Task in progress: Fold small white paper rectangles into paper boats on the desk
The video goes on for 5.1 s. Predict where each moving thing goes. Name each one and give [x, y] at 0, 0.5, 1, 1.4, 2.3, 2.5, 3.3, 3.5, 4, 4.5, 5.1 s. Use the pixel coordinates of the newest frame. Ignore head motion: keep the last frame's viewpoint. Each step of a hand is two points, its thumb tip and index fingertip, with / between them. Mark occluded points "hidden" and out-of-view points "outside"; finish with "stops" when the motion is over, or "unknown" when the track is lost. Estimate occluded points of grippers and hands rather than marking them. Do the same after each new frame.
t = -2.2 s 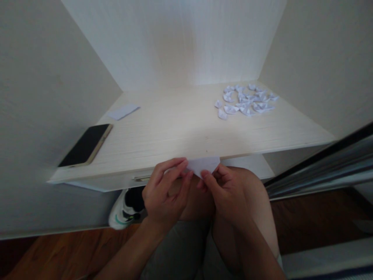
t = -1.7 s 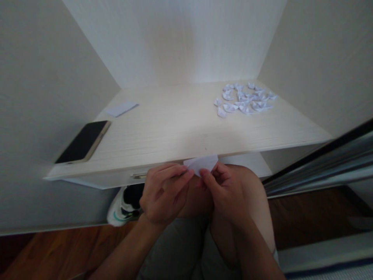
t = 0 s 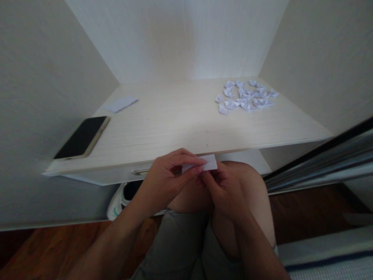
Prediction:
left hand: [201, 169]/[209, 165] [198, 168]/[203, 158] [198, 171]/[199, 141] [200, 173]/[197, 128] [197, 166]/[197, 141] [196, 165]/[195, 141] [201, 160]/[188, 140] [202, 161]/[190, 142] [200, 161]/[183, 150] [193, 165]/[189, 154] [206, 167]/[208, 162]
right hand: [202, 172]/[199, 177] [198, 176]/[196, 172] [199, 171]/[199, 172] [200, 172]/[199, 172] [200, 170]/[200, 173] [201, 168]/[202, 172] [218, 159]/[215, 160] [215, 158]/[212, 164] [214, 158]/[209, 166] [217, 156]/[216, 162] [213, 168]/[211, 164]

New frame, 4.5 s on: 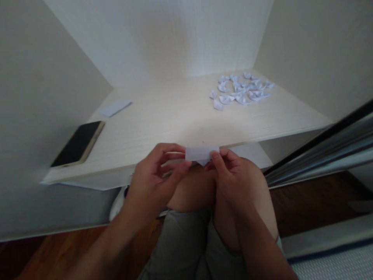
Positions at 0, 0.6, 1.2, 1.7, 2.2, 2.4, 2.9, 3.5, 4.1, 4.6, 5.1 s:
left hand: [188, 163]/[183, 153] [201, 164]/[202, 159] [206, 164]/[208, 156] unknown
right hand: [212, 152]/[211, 159] [208, 165]/[205, 161] [210, 163]/[212, 153] unknown

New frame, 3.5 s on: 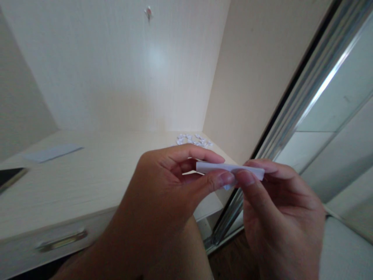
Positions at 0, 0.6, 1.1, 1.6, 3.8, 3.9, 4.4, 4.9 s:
folded white paper: [230, 170] [244, 176] [241, 179] [235, 181] [176, 217] [174, 221] [153, 245] [156, 234]
left hand: [234, 175]/[233, 170] [244, 174]/[242, 173] [239, 174]/[245, 183] [225, 176]/[229, 187] unknown
right hand: [241, 175]/[252, 166] [258, 176]/[273, 171] [243, 180]/[257, 170] [239, 195]/[246, 184] [177, 217]/[170, 230] [170, 224]/[162, 240] [144, 242]/[138, 270] [146, 237]/[135, 259]

